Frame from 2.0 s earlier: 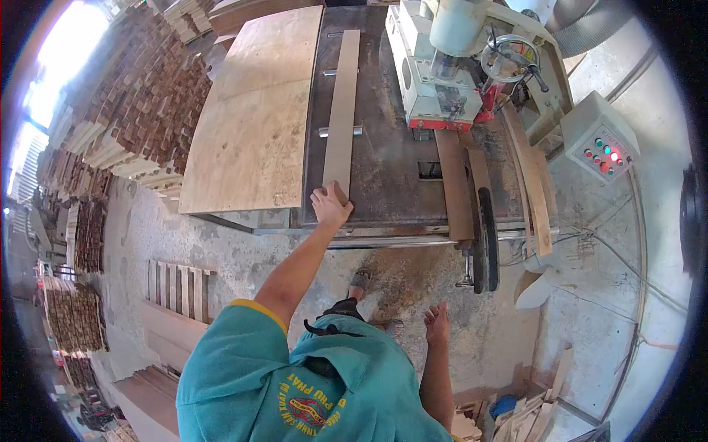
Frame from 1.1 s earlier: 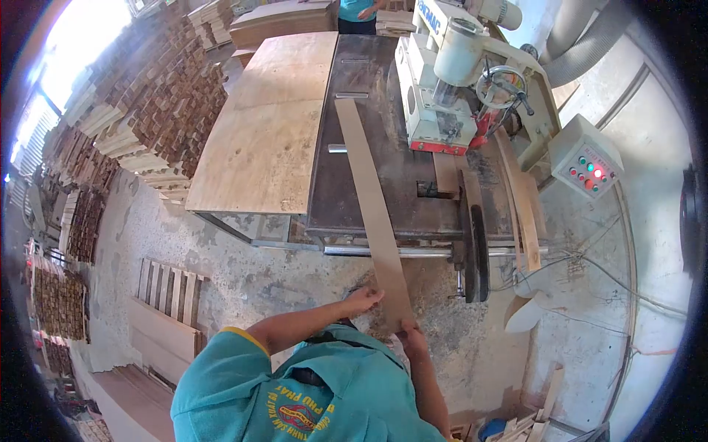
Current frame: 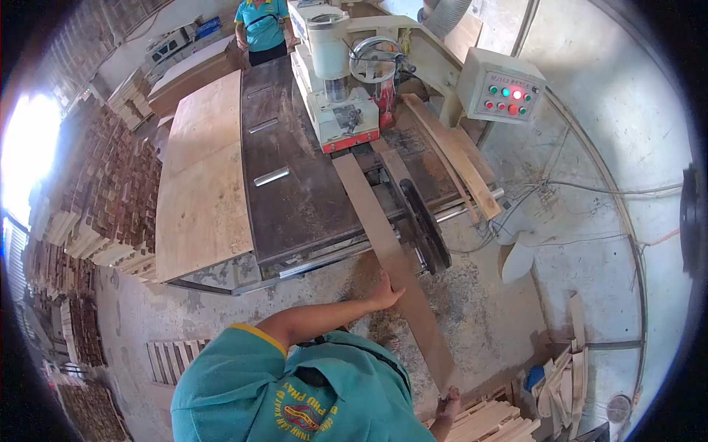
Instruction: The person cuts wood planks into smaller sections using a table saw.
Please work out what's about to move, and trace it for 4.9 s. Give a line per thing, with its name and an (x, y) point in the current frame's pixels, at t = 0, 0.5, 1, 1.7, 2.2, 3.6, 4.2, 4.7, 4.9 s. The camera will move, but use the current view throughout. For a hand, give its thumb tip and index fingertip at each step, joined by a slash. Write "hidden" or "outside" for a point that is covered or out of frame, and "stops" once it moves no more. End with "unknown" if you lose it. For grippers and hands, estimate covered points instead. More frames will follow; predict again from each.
narrow brown MDF strip: (393, 263) (411, 254) (406, 236) (387, 190) (376, 170) (365, 160) (365, 160) hidden hidden
left hand: (404, 288)/(381, 266) (417, 283)/(399, 264) (409, 254)/(389, 238) (386, 199)/(367, 185) (390, 196)/(373, 183) (328, 299)/(323, 301) (303, 351)/(302, 355) (280, 376)/(284, 376) (263, 421)/(270, 423)
right hand: (453, 388)/(454, 389) (462, 385)/(462, 389) (453, 368)/(454, 368) (435, 312)/(437, 305) (421, 281)/(420, 279) (419, 376)/(419, 375) (439, 347)/(437, 344) (388, 366)/(388, 361) (332, 396)/(336, 390)

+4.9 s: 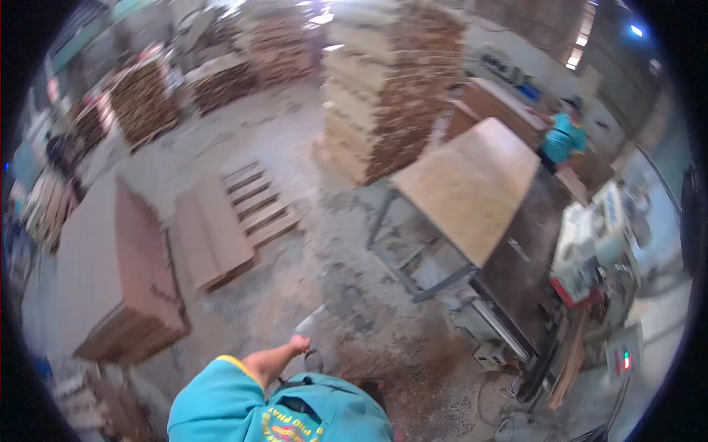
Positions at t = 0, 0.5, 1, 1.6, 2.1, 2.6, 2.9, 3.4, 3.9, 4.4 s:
left hand: (311, 340)/(311, 347) (253, 344)/(257, 350) (218, 326)/(221, 331) (207, 294)/(211, 300) (219, 242)/(219, 246) (233, 240)/(233, 241) (236, 238)/(236, 239) stops
right hand: (428, 396)/(424, 395) (366, 365)/(366, 368) (334, 251)/(334, 254) (291, 230)/(294, 235) (251, 217)/(252, 221) (245, 241)/(250, 244) (246, 240)/(251, 242) (248, 240)/(250, 242) (252, 231)/(255, 234) (243, 222)/(248, 225)

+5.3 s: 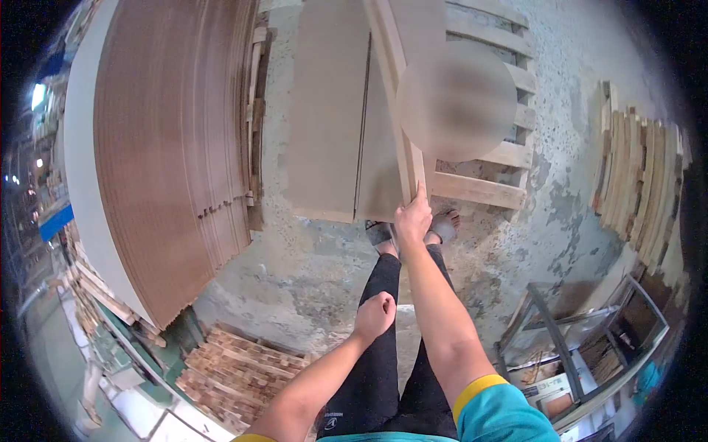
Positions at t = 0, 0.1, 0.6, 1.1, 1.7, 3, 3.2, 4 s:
wide brown MDF board: (404, 94) (410, 87) (390, 287) outside outside outside outside outside
wide brown MDF board: hidden hidden hidden hidden outside (554, 423) (559, 425) (566, 411)
left hand: (392, 301)/(389, 302) (384, 303)/(382, 303) (328, 305)/(340, 299) outside outside outside outside outside
right hand: (406, 207)/(426, 182) (412, 210)/(429, 187) (431, 393)/(434, 374) outside outside outside outside outside

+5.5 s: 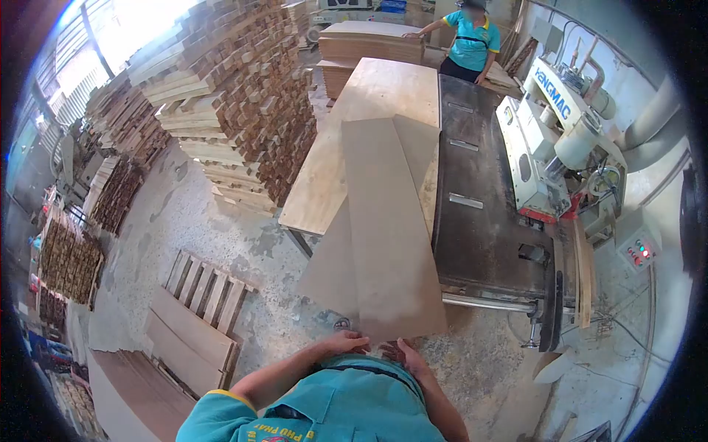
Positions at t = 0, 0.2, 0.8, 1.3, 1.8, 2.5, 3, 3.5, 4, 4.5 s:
wide brown MDF board: (387, 227) (403, 228) (454, 302) (519, 342) (541, 338) (550, 316) (545, 280) (537, 254) (528, 248) (503, 116)
left hand: (368, 338)/(370, 343) (391, 348)/(391, 351) (420, 340)/(418, 317) (481, 358)/(481, 333) (504, 351)/(505, 326) (515, 339)/(508, 317) (523, 296)/(513, 274) (523, 262)/(513, 242) (519, 233)/(508, 216) (470, 253)/(465, 247)
right hand: (399, 339)/(389, 337) (428, 335)/(419, 328) (470, 427)/(468, 419) outside outside/(487, 439) (498, 438)/(494, 430) (508, 402)/(503, 393) (521, 369)/(515, 364) (528, 337)/(520, 334) (508, 349)/(501, 347)

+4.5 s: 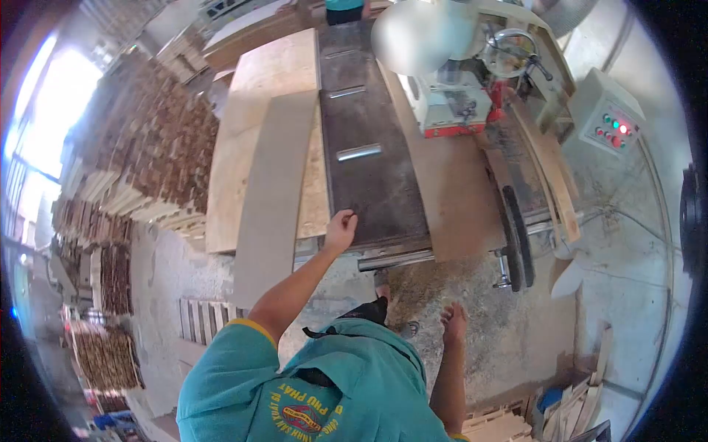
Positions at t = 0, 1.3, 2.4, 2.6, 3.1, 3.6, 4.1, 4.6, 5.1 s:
wide brown MDF board: (273, 188) (290, 201) (290, 234) (290, 231) (365, 248) (415, 297) (463, 317) (477, 288) (478, 265)
left hand: (355, 217)/(350, 212) (254, 310)/(262, 310) (291, 358)/(294, 357) (291, 368)/(299, 364) (303, 367)/(317, 359) (368, 341)/(369, 329) (437, 349)/(428, 332) (453, 328)/(443, 301) (456, 312)/(441, 285)
right hand: (458, 304)/(452, 302) (376, 403)/(379, 400) (312, 369)/(314, 355) (325, 363)/(330, 352) (407, 369)/(411, 357) (468, 410)/(465, 400) (482, 424)/(479, 418) (498, 408)/(497, 401) (497, 397)/(496, 390)

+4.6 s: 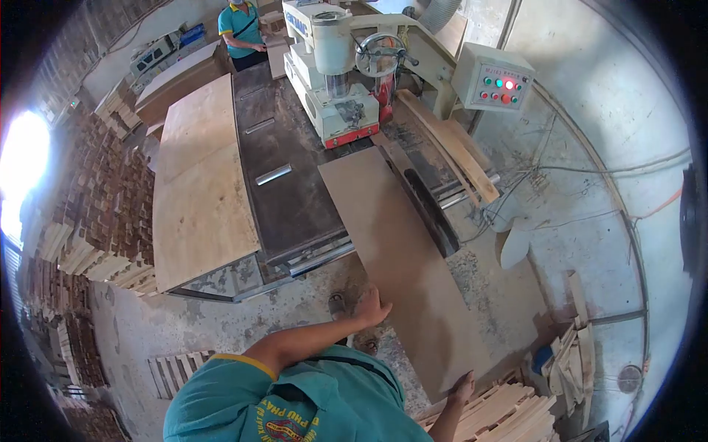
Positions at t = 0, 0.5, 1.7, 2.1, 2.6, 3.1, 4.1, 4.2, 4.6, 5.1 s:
wide brown MDF board: (398, 260) (388, 227) (356, 141) (343, 130) (305, 133) stops
medium-width brown MDF plank: hidden (272, 63) (272, 63) (272, 63) (272, 63) (198, 164) (321, 300) (334, 317) (358, 352) (394, 355)
left hand: (389, 303)/(370, 281) (385, 287)/(364, 267) (348, 196)/(326, 183) (338, 174)/(316, 164) (289, 166)/(276, 159) (187, 259)/(183, 263) (356, 333)/(343, 322) (362, 345)/(351, 334) (378, 359)/(370, 352) (370, 321)/(352, 310)
right hand: (474, 371)/(472, 367) (468, 362)/(465, 357) (430, 271)/(425, 270) (414, 245)/(412, 243) (408, 265)/(406, 270) (412, 344)/(417, 339) (398, 317)/(402, 311) (404, 326)/(409, 321) (413, 349)/(412, 345) (466, 376)/(463, 369)

